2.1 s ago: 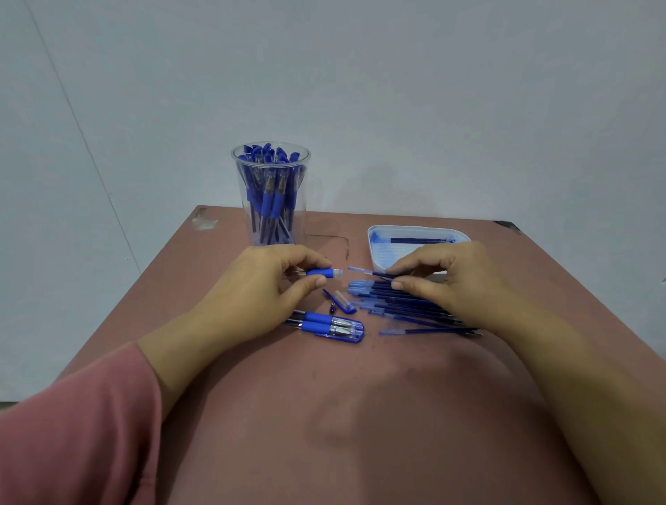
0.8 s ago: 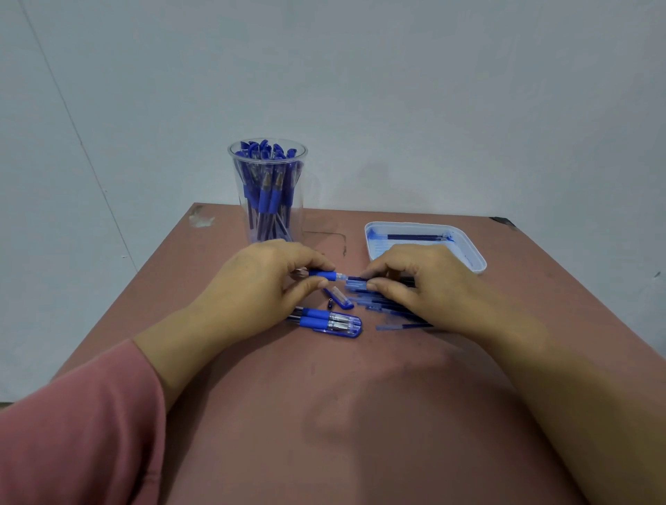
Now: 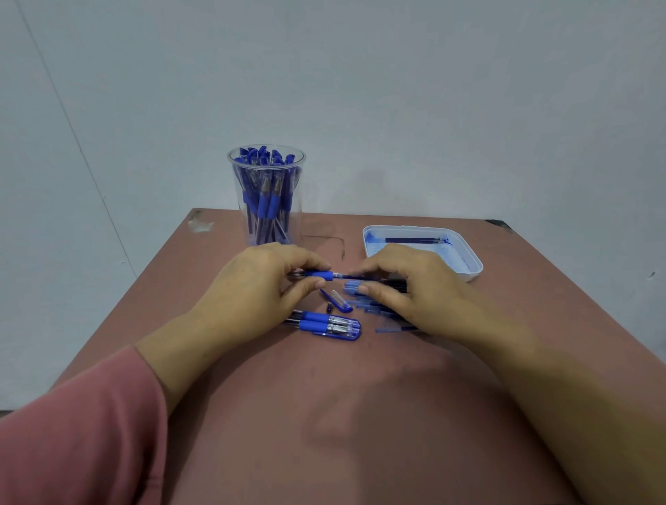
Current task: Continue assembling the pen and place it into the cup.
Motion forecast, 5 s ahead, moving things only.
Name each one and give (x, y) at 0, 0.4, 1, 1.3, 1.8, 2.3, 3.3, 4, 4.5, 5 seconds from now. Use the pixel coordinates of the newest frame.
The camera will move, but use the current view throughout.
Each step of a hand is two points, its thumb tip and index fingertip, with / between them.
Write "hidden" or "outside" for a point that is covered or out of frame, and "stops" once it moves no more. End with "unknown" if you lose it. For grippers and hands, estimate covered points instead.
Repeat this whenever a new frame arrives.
blue grip pen: (311, 275) (311, 274) (290, 259) (293, 264) (308, 269) (314, 273) (315, 272) (299, 251) (297, 252) (311, 268)
blue ink refill: (352, 277) (346, 275) (321, 258) (325, 264) hidden hidden hidden hidden hidden hidden
metal pen tip cone: (329, 308) (329, 308) (330, 305) (338, 278) (345, 268) (348, 273) (349, 273) (325, 252) (322, 251) (340, 268)
clear pen cap with blue clip: (337, 301) (337, 301) (337, 301) (337, 301) (337, 301) (337, 301) (337, 301) (337, 301) (339, 274) (354, 269)
left hand: (321, 280)/(328, 263) (321, 279)/(330, 261) (300, 262)/(307, 253) (303, 267)/(312, 257) (319, 274)/(327, 259) (322, 279)/(331, 260) (326, 277)/(334, 260) (305, 254)/(307, 243) (298, 257)/(302, 242) (323, 270)/(326, 255)
right hand: (359, 285)/(345, 274) (361, 278)/(350, 273) (329, 304)/(313, 291) (340, 281)/(332, 277) (345, 276)/(341, 266) (345, 279)/(340, 270) (343, 277)/(344, 269) (334, 281)/(340, 261) (333, 279)/(337, 273) (347, 273)/(343, 265)

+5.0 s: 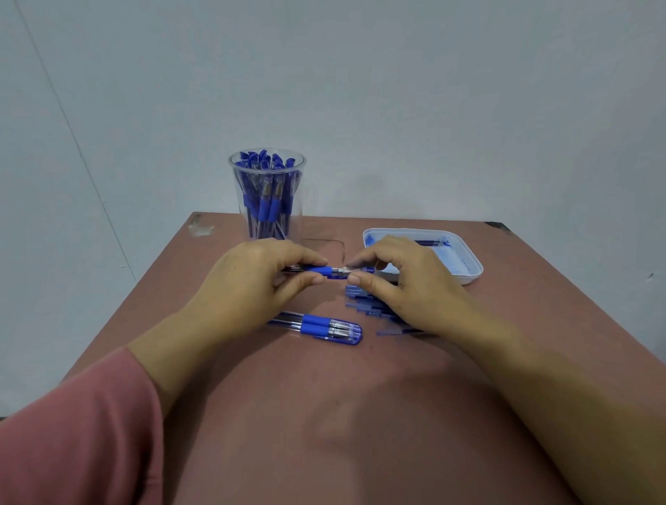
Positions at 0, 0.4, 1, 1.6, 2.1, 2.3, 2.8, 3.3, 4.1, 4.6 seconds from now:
blue grip pen: (312, 271) (324, 278) (341, 268) (373, 160) (327, 129) (299, 140) (286, 190) hidden hidden hidden
clear pen cap with blue clip: (355, 272) (350, 278) (379, 263) (424, 164) (359, 97) (321, 100) (292, 158) hidden hidden hidden
blue grip pen: (307, 319) (307, 319) (307, 319) (307, 319) (307, 319) (307, 319) (307, 319) (307, 319) (325, 297) (340, 277)
clear pen cap with blue clip: (346, 326) (346, 326) (346, 326) (346, 326) (346, 326) (346, 326) (346, 326) (346, 326) (361, 291) (376, 274)
left hand: (324, 273)/(327, 258) (328, 278)/(334, 267) (323, 307)/(303, 247) (318, 343)/(297, 279) (314, 341)/(299, 278) (315, 340)/(300, 277) (315, 340)/(299, 277) (316, 339)/(299, 278) (323, 324)/(310, 274) (347, 283)/(359, 266)
right hand: (348, 276)/(344, 268) (345, 279)/(343, 272) (371, 264)/(367, 261) (419, 162)/(414, 154) (356, 92)/(370, 75) (318, 103)/(323, 83) (294, 153)/(284, 145) (363, 297)/(353, 280) (359, 293)/(354, 283) (371, 282)/(374, 267)

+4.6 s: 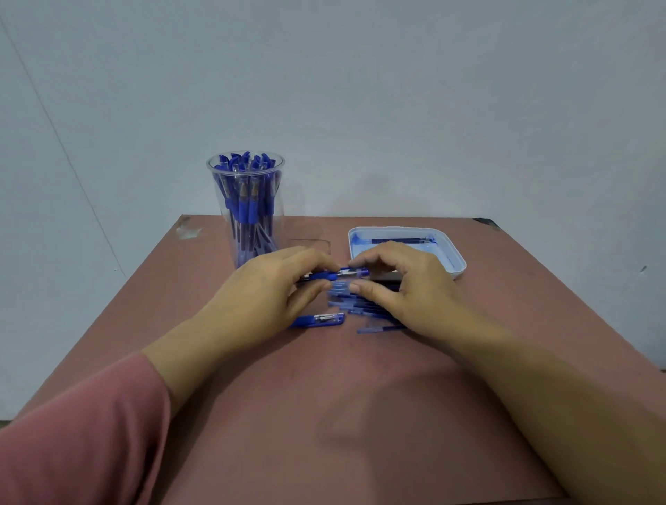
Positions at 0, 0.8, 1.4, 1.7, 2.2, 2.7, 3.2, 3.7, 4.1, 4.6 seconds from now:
blue grip pen: (315, 276) (313, 279) (289, 279) (292, 278) (299, 286) (298, 282) (299, 283) (299, 284) (285, 277) (289, 281)
clear pen cap with blue clip: (352, 273) (351, 276) (336, 322) (321, 329) stops
metal pen tip cone: hidden hidden (324, 275) (325, 276) (331, 286) (335, 282) (330, 282) (332, 285) (358, 298) (352, 322)
left hand: (326, 281)/(337, 265) (318, 282)/(333, 270) (296, 287)/(312, 264) (301, 285)/(316, 265) (310, 292)/(326, 276) (310, 289)/(326, 270) (310, 291)/(327, 270) (306, 292)/(323, 273) (296, 283)/(311, 265) (300, 288)/(313, 270)
right hand: (349, 280)/(348, 265) (359, 277)/(356, 273) (342, 325)/(334, 310) (330, 325)/(339, 310) (331, 287)/(329, 280) (329, 291)/(329, 277) (331, 276)/(329, 279) (331, 288)/(327, 281) (361, 293)/(348, 296) (356, 300)/(340, 297)

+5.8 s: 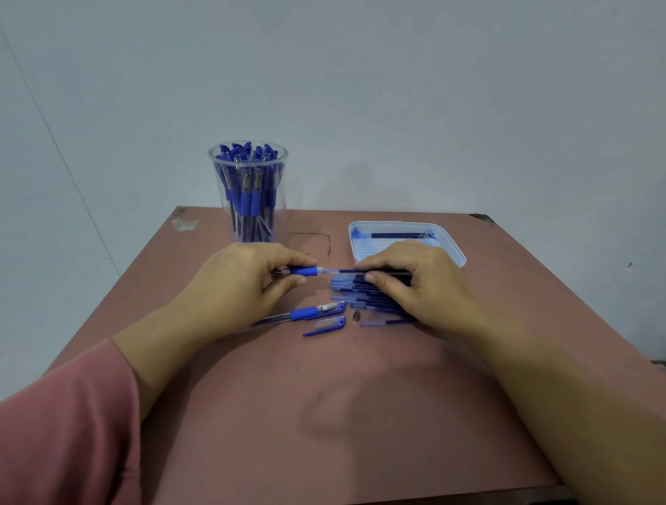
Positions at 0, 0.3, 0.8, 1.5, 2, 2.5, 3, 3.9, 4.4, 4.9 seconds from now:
blue ink refill: hidden hidden (397, 236) (386, 244) (383, 249) (380, 264) (363, 271) (345, 275) (342, 270) (332, 268)
right hand: (369, 271)/(353, 262) (381, 282)/(367, 273) (393, 239)/(383, 231) (391, 240)/(389, 242) (389, 246)/(388, 249) (377, 272)/(366, 260) (365, 278)/(353, 265) (349, 278)/(343, 274) (351, 279)/(342, 258) (355, 304)/(349, 285)

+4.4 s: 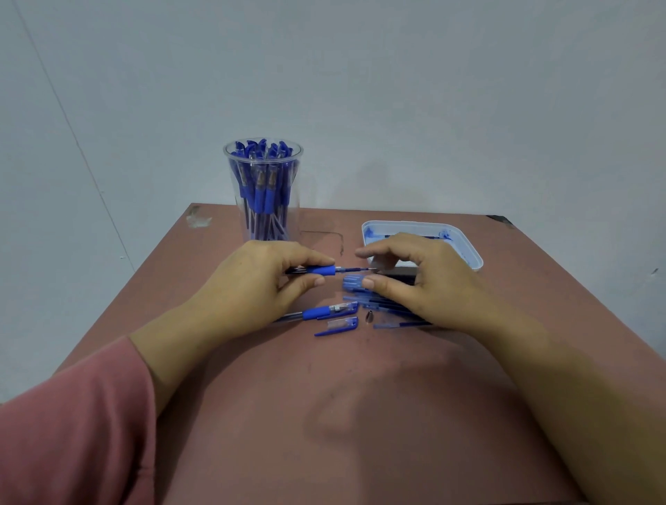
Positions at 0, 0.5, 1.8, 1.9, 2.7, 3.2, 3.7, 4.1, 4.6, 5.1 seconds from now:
blue grip pen: (313, 271) (310, 269) (316, 271) (316, 272) (316, 271) (317, 270) (298, 256) (297, 259) (310, 269) (315, 274)
clear pen cap with blue clip: (338, 326) (338, 326) (338, 326) (338, 326) (338, 326) (338, 326) (338, 326) (340, 325) (352, 271) (353, 274)
metal pen tip cone: (369, 317) (369, 317) (350, 270) (346, 271) (352, 271) (348, 269) (331, 256) (330, 259) (344, 269) hidden
left hand: (321, 276)/(334, 258) (319, 274)/(331, 255) (326, 277)/(339, 257) (328, 277)/(339, 259) (326, 276)/(339, 258) (326, 277)/(339, 256) (305, 264)/(317, 246) (306, 265)/(318, 247) (319, 278)/(335, 256) (322, 278)/(335, 262)
right hand: (364, 279)/(356, 257) (368, 305)/(362, 286) (345, 283)/(342, 259) (345, 272)/(342, 268) (347, 279)/(344, 261) (348, 271)/(350, 267) (351, 307)/(352, 273) (345, 328)/(340, 316) (358, 278)/(356, 263) (353, 277)/(347, 263)

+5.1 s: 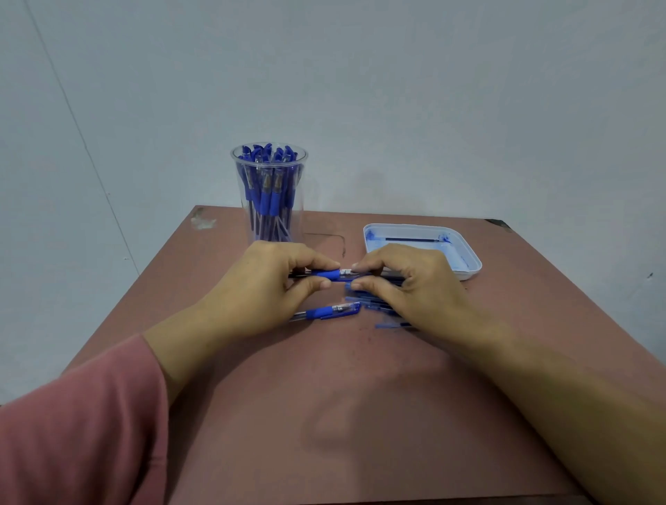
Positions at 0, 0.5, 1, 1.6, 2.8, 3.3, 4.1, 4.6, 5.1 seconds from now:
blue grip pen: (319, 275) (361, 253) (354, 106) (282, 143) hidden hidden hidden hidden hidden
clear pen cap with blue clip: (356, 275) (399, 240) (406, 89) (288, 98) hidden hidden hidden hidden hidden
blue grip pen: (308, 314) (308, 314) (308, 314) (308, 314) (311, 315) (333, 269) (331, 279) (330, 287) (304, 271)
clear pen cap with blue clip: (347, 309) (347, 309) (347, 309) (347, 309) (348, 307) (367, 267) (358, 277) (356, 283) (351, 297)
left hand: (326, 279)/(339, 263) (328, 334)/(295, 261) (325, 336)/(298, 273) (322, 334)/(299, 269) (325, 333)/(303, 270) (334, 274)/(348, 260) (337, 283)/(357, 272) (338, 284)/(360, 280) (324, 278)/(327, 262)
right hand: (356, 277)/(351, 264) (397, 240)/(397, 233) (408, 84)/(416, 63) (292, 99)/(288, 83) (339, 313)/(332, 297) (367, 272)/(360, 260) (366, 275)/(360, 270) (368, 276)/(363, 270) (358, 296)/(361, 293)

